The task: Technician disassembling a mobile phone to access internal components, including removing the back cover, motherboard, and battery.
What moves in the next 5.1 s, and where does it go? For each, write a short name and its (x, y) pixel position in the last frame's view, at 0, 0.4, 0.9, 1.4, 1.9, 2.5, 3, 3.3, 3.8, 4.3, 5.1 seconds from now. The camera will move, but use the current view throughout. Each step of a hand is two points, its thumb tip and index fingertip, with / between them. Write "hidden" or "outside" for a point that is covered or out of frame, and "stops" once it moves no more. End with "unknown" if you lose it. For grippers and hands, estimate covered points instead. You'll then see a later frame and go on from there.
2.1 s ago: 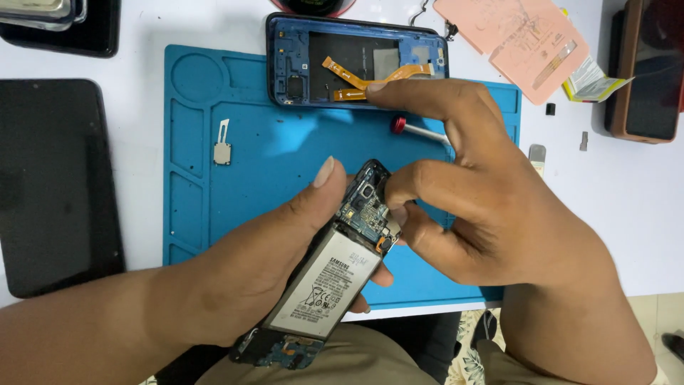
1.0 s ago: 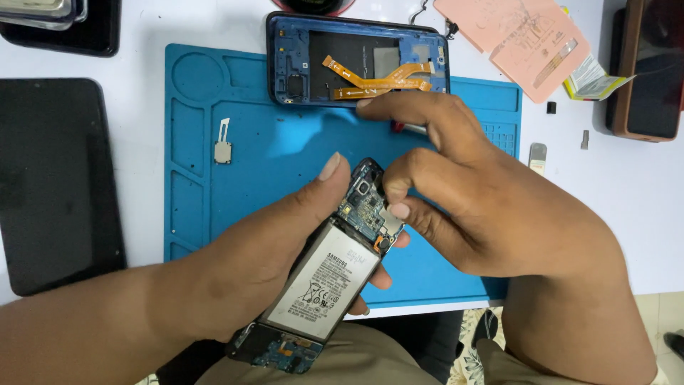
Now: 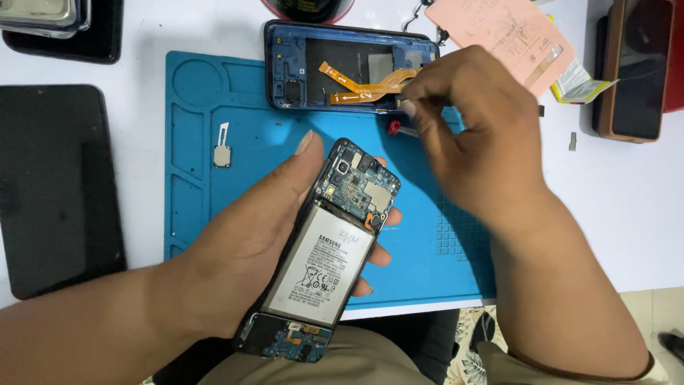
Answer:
phone chassis with Samsung battery: (321, 257) (318, 257) (320, 256) (322, 262) (322, 230) (321, 228) (323, 226) (320, 223) (319, 221) (327, 222) (325, 218)
phone motherboard: (359, 185) (357, 187) (359, 184) (364, 195) (349, 159) (344, 156) (342, 152) (337, 148) (333, 146) (333, 144) (328, 140)
black rear camera module: (342, 167) (342, 169) (343, 167) (352, 177) (321, 145) (312, 141) (308, 140) (302, 135) (298, 136) (296, 136) (289, 133)
tiny front camera module: (403, 103) (404, 91) (405, 81) stops
small blue charging board: (299, 341) (296, 342) (297, 341) (293, 344) (305, 319) (311, 313) (314, 311) (317, 306) stops
left hand: (307, 139)/(390, 196) (311, 138)/(390, 194) (309, 137)/(389, 179) (316, 144)/(399, 215) (291, 129)/(380, 174) (285, 124)/(372, 160) (286, 127)/(372, 154) (281, 127)/(364, 147) (279, 125)/(358, 137) (331, 159)/(352, 125) (325, 151)/(350, 127)
right hand: (415, 90)/(415, 102) (430, 92)/(407, 88) (442, 76)/(434, 65) (394, 169)/(373, 152) (409, 142)/(388, 136) (407, 144)/(387, 127) (404, 156)/(395, 134) (414, 157)/(399, 139) (389, 160)/(384, 145) (398, 161)/(391, 159) (412, 156)/(393, 148)

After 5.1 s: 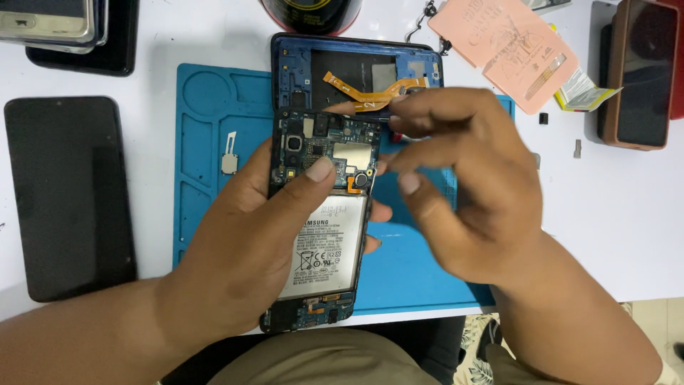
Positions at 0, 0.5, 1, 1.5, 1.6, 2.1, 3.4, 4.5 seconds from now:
phone chassis with Samsung battery: (329, 225) (335, 220) (330, 239) (326, 229) (328, 229) (342, 228) (327, 255) (327, 255)
phone motherboard: (331, 150) (332, 144) (348, 168) (361, 168) (374, 145) (408, 100) (364, 177) (360, 167)
black rear camera module: (294, 143) (293, 150) (319, 168) (347, 129) (353, 121) (384, 79) (342, 209) (358, 196)
small blue charging board: (323, 311) (325, 294) (320, 308) (323, 313) (325, 313) (320, 307) (314, 307) (314, 307)
left hand: (329, 161)/(354, 136) (332, 172)/(338, 105) (344, 188)/(363, 143) (347, 217)/(358, 151) (338, 218)/(350, 153) (326, 221)/(324, 158) (321, 153)/(351, 168) (344, 196)/(336, 197)
right hand: (414, 166)/(395, 157) (438, 176)/(389, 139) (393, 174)/(412, 165) (401, 173)/(412, 153) (415, 159)/(430, 139) (451, 132)/(466, 106) (414, 164)/(407, 164) (372, 192)/(381, 185)

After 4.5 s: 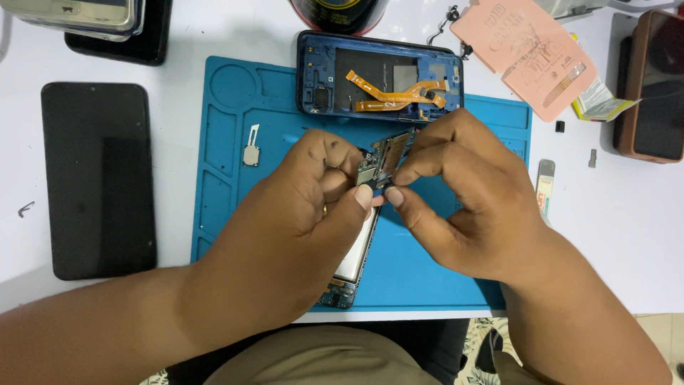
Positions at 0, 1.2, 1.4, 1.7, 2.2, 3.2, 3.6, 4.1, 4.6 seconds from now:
phone motherboard: (384, 163) (384, 163) (381, 162) (370, 151) (367, 151) (359, 145) (361, 148) (356, 150) (348, 148)
black rear camera module: (379, 190) hidden hidden hidden hidden (368, 174) stops
left hand: (366, 190)/(358, 191) (365, 193)/(358, 191) (366, 191)/(360, 188) (362, 178)/(392, 150) (357, 176)/(399, 140) (351, 176)/(379, 153) (355, 176)/(371, 203) (355, 179)/(367, 215) (348, 168)/(369, 196)
right hand: (394, 187)/(403, 180) (388, 194)/(395, 185) (390, 190)/(396, 189) (390, 192)/(389, 185) (371, 212)/(371, 194) (378, 201)/(372, 188) (361, 212)/(373, 193) (357, 211)/(370, 195) (372, 207)/(377, 183)

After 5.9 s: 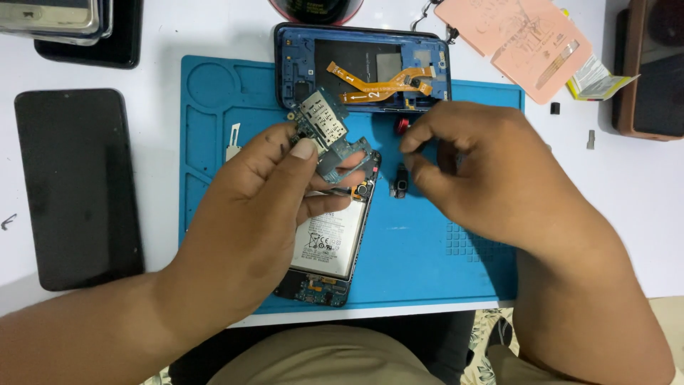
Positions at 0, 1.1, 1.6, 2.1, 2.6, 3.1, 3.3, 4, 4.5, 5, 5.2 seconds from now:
phone chassis with Samsung battery: (329, 230) (329, 230) (329, 230) (329, 230) (329, 230) (329, 230) (329, 230) (329, 230) (335, 205) (338, 215) (358, 232)
phone motherboard: (329, 136) (331, 131) (330, 135) (344, 143) (361, 147) (366, 170) (372, 166) (412, 154) (417, 158) (435, 120) (429, 120)
black rear camera module: (400, 182) (402, 187) (400, 161) (408, 98) stops
left hand: (310, 147)/(347, 135) (313, 144)/(338, 158) (314, 147)/(344, 150) (324, 153)/(347, 172) (339, 167)/(370, 170) (326, 158)/(364, 143) (347, 184)/(345, 112) (367, 240)/(323, 144) (335, 251)/(306, 147) (337, 269)/(328, 148) (329, 259)/(372, 176)
right hand: (425, 163)/(406, 153) (418, 191)/(401, 186) (418, 166)/(412, 154) (418, 107)/(424, 86) (403, 157)/(410, 166) (413, 151)/(412, 134) (419, 150)/(412, 109) (438, 141)/(428, 143) (444, 144)/(433, 149) (469, 99)/(460, 103) (460, 105)/(450, 106)

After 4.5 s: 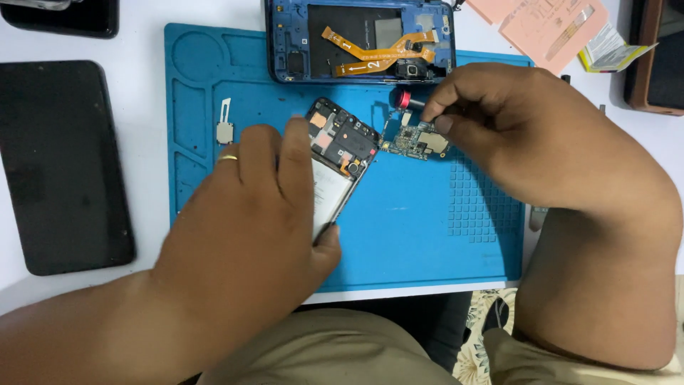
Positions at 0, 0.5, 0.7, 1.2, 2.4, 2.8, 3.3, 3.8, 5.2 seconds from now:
phone chassis with Samsung battery: (327, 184) (331, 195) (352, 213) (364, 243) (363, 221) (350, 218) (340, 221) (338, 215) (347, 217)
phone motherboard: (415, 136) (434, 94) (427, 94) (366, 148) (356, 141) stops
small blue charging board: hidden hidden hidden hidden (314, 231) (322, 229) (325, 234) (323, 237) (331, 240)
left hand: (330, 234)/(297, 124) (332, 252)/(321, 125) (324, 242)/(367, 154) (353, 275)/(403, 188) (286, 143)/(280, 134) (299, 196)/(290, 184) (305, 219)/(287, 217) (287, 203)/(267, 218) (292, 206)/(269, 214)
right hand: (443, 120)/(432, 126) (470, 70)/(461, 74) (460, 76)/(450, 78) (393, 137)/(379, 127) (366, 251)/(342, 179) (353, 223)/(331, 210) (346, 209)/(335, 227) (341, 209)/(331, 234) (337, 239)/(332, 239)

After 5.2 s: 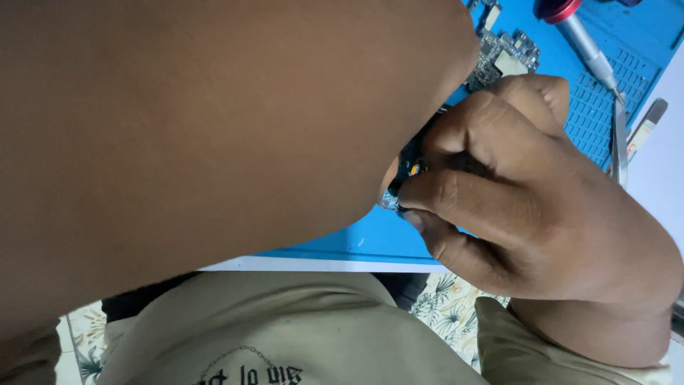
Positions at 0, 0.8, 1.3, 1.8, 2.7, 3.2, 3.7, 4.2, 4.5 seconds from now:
phone chassis with Samsung battery: (415, 166) (408, 155) (404, 151) (411, 142) (410, 141) (460, 174) stops
small blue charging board: (392, 195) (387, 195) (388, 196) (392, 194) (389, 193) (406, 200) (413, 205) (386, 186) (370, 175)
left hand: (321, 127)/(293, 132) (344, 160)/(311, 166) (360, 173)/(328, 154) (361, 154)/(345, 140) (361, 152)/(347, 131) (361, 199)/(389, 157) (370, 175)/(387, 159) (364, 169)/(380, 167) (343, 168)/(345, 132)
right hand: (418, 201)/(409, 199) (407, 201)/(405, 182) (411, 192)/(409, 187) (422, 215)/(409, 197) (422, 212)/(427, 208) (581, 79)/(617, 60) (566, 72)/(620, 87) (564, 63)/(621, 108) (594, 44)/(654, 108)

